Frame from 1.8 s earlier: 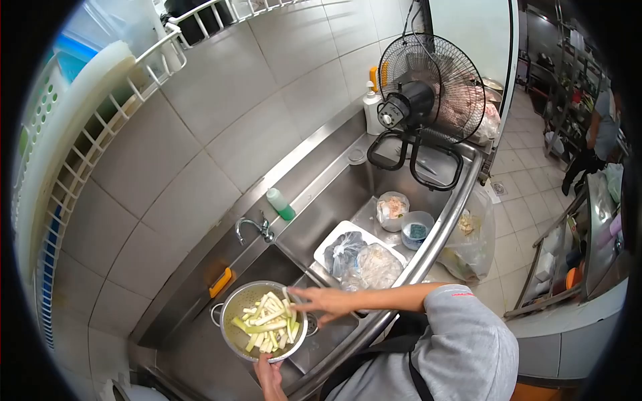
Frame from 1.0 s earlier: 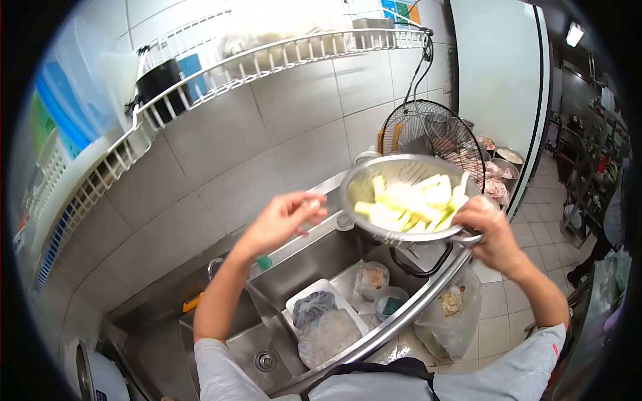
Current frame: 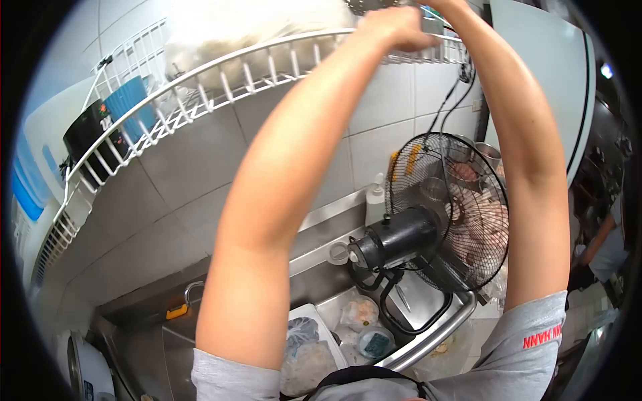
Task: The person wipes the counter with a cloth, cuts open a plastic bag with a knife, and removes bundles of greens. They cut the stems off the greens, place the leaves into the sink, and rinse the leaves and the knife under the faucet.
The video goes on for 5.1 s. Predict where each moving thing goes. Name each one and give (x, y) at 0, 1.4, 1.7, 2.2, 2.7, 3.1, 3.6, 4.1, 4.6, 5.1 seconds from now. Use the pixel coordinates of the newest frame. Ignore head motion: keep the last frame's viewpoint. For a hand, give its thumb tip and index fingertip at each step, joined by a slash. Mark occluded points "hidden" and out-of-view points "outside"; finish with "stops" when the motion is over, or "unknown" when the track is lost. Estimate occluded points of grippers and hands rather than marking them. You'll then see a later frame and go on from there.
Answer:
beige wiping cloth: hidden outside outside outside outside outside (147, 377) (132, 375) (143, 377) (151, 365)
large knife with yellow-orange handle: (169, 316) (169, 316) (169, 316) (169, 316) (169, 316) (169, 316) (169, 316) (169, 316) (172, 324) (170, 363)
left hand: (433, 45)/(411, 21) (162, 225)/(167, 211) (124, 261)/(122, 248) (71, 272)/(67, 262) (106, 328)/(102, 319) (202, 378)/(201, 371) (161, 366)/(161, 365) (134, 375)/(136, 374) (157, 380)/(154, 376) (166, 363)/(156, 369)
right hand: outside outside (223, 3)/outside outside outside (249, 351)/(244, 343) (208, 363)/(213, 361) (175, 333)/(175, 328) (182, 329)/(179, 321) (189, 378)/(186, 369)

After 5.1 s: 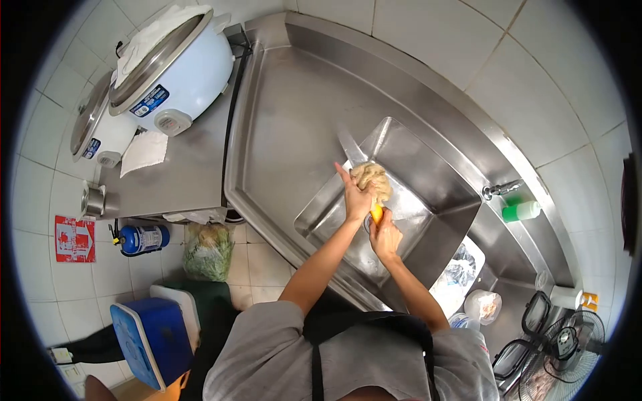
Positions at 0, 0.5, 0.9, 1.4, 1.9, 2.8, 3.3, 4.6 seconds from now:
beige wiping cloth: (372, 180) (270, 117) (334, 91) (280, 40) (391, 97) (343, 114) (380, 188) (335, 241)
large knife with yellow-orange handle: (361, 170) (387, 136) (405, 153) (412, 159) (415, 156) (384, 101) stops
left hand: (373, 179)/(337, 162) (258, 107)/(255, 102) (357, 103)/(361, 101) (289, 51)/(284, 43) (394, 118)/(399, 110) (333, 134)/(345, 129) (390, 183)/(379, 181) (368, 256)/(363, 249)
right hand: (373, 219)/(384, 208) (393, 170)/(403, 161) (402, 183)/(414, 178) (403, 187)/(416, 182) (402, 185)/(419, 183) (397, 112)/(403, 104) (403, 182)/(392, 190) (334, 199)/(345, 208)

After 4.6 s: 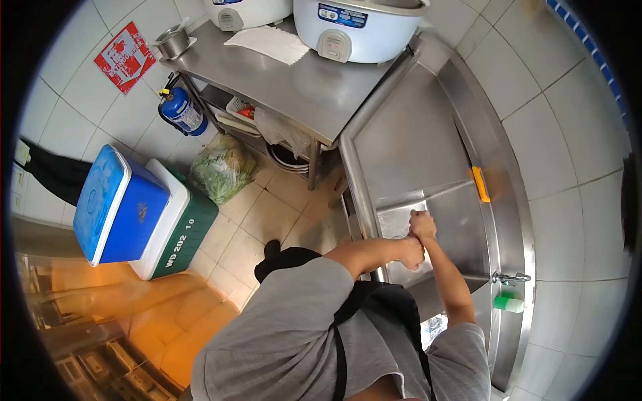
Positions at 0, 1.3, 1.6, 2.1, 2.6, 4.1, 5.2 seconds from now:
beige wiping cloth: (416, 237) (267, 28) (232, 30) (161, 27) (139, 32) (297, 74) (267, 64)
left hand: (414, 265)/(411, 258) (283, 69)/(284, 62) (236, 77)/(239, 71) (169, 100)/(171, 96) (169, 96)/(173, 93) (190, 81)/(195, 79) (203, 174)/(205, 175)
right hand: (414, 207)/(414, 219) (276, 101)/(279, 86) (265, 96)/(264, 85) (188, 51)/(190, 48) (173, 66)/(169, 64) (327, 77)/(330, 81) (293, 83)/(302, 72)

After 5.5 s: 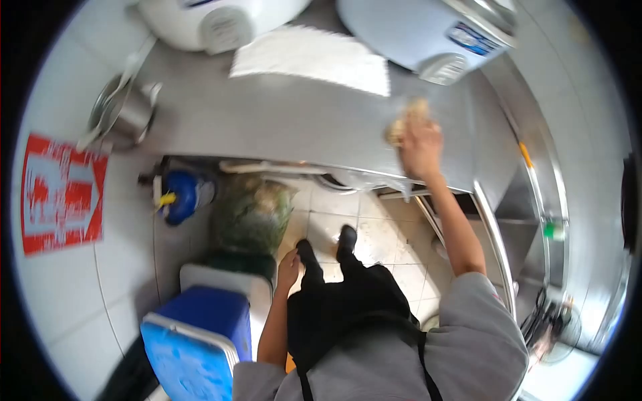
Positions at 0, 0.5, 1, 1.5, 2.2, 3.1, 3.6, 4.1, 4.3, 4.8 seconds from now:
beige wiping cloth: (409, 124) (471, 123) hidden hidden (420, 106) (471, 128) stops
clear plastic bag of leafy greens: (253, 213) (253, 213) (253, 213) (249, 215) (321, 244) (500, 287) (525, 260) (537, 263) (555, 224) (508, 170)
left hand: (299, 255)/(297, 248) (294, 260)/(291, 258) (248, 239)/(244, 251) (245, 234)/(254, 238) (290, 242)/(292, 240) (615, 280)/(599, 306) (620, 252)/(622, 229) unknown
right hand: (404, 134)/(409, 113) (470, 125)/(469, 115) (481, 141)/(483, 127) (463, 130)/(465, 114) (405, 98)/(419, 88) (554, 286)/(548, 276) (583, 212)/(574, 201) (532, 236)/(513, 248) (554, 227)/(551, 226) (530, 174)/(529, 169)

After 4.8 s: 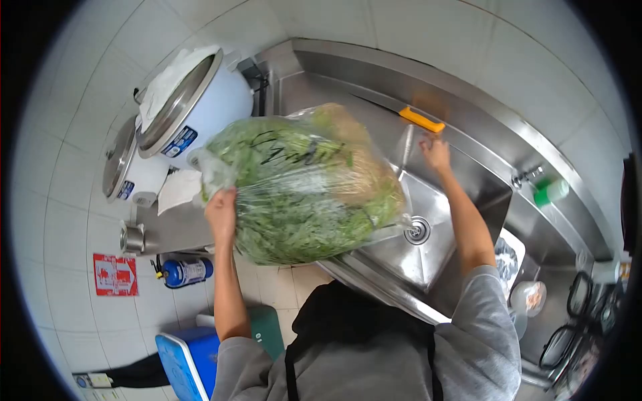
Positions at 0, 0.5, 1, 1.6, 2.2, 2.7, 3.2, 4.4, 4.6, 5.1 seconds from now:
large knife with yellow-orange handle: (401, 112) (395, 119) (405, 255) (326, 120) (363, 135) (361, 72) (356, 86) (385, 150) (376, 182) (346, 161)
clear plastic bag of leafy greens: (301, 185) (307, 177) (303, 182) (312, 197) (297, 187) (294, 172) (308, 172) (305, 163) (322, 158) (322, 158)
bundle of greens with black band: hidden hidden hidden hidden (312, 179) (312, 179) (320, 138) (311, 116) (319, 105) (320, 106)
left hand: (231, 186)/(230, 199) (255, 166)/(237, 176) (309, 175)/(307, 175) (314, 191)/(313, 183) (297, 203)/(291, 197) (260, 181)/(251, 184) (312, 155)/(315, 115) (298, 130)/(291, 100) (308, 118)/(296, 90) (307, 124)/(304, 89)
right hand: (421, 142)/(423, 135) (415, 140)/(420, 131) (410, 290)/(423, 274) (341, 203)/(364, 175) (348, 172)/(376, 156) (359, 106)/(370, 94) (359, 122)/(371, 109) (388, 181)/(395, 164) (382, 213)/(392, 195) (349, 179)/(360, 174)

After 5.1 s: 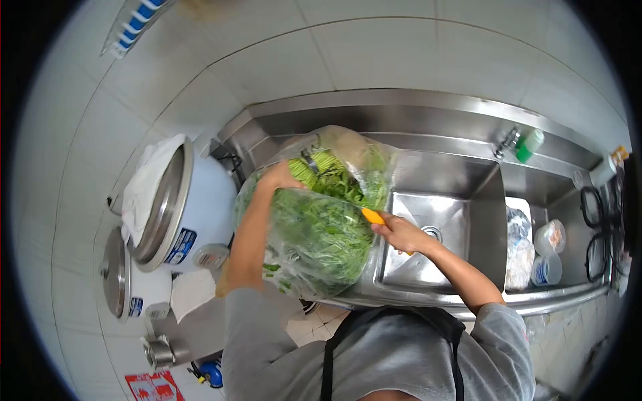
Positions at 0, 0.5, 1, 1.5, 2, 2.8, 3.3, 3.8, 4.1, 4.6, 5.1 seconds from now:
large knife with yellow-orange handle: (362, 210) (332, 188) (333, 186) (335, 184) (336, 182) (327, 176) (323, 166) (319, 166) (353, 170) (373, 152) (387, 168)
bundle of greens with black band: (309, 166) (310, 171) (323, 164) (319, 167) (314, 168) stops
left hand: (303, 188)/(285, 154) (305, 189)/(291, 172) (310, 177)/(308, 172) (306, 175)/(304, 176) (308, 182)/(293, 182) (306, 183)/(294, 183) (307, 177)/(298, 176) (315, 185)/(307, 187) (298, 186)/(292, 180) (301, 173)/(286, 174) (302, 179)/(296, 182)
right hand: (375, 225)/(378, 216) (341, 190)/(348, 190) (335, 194)/(334, 188) (344, 193)/(335, 183) (353, 198)/(346, 178) (356, 194)/(336, 174) (345, 177)/(334, 163) (341, 182)/(328, 163) (368, 181)/(365, 167) (382, 144)/(382, 145) (394, 160)/(400, 174)

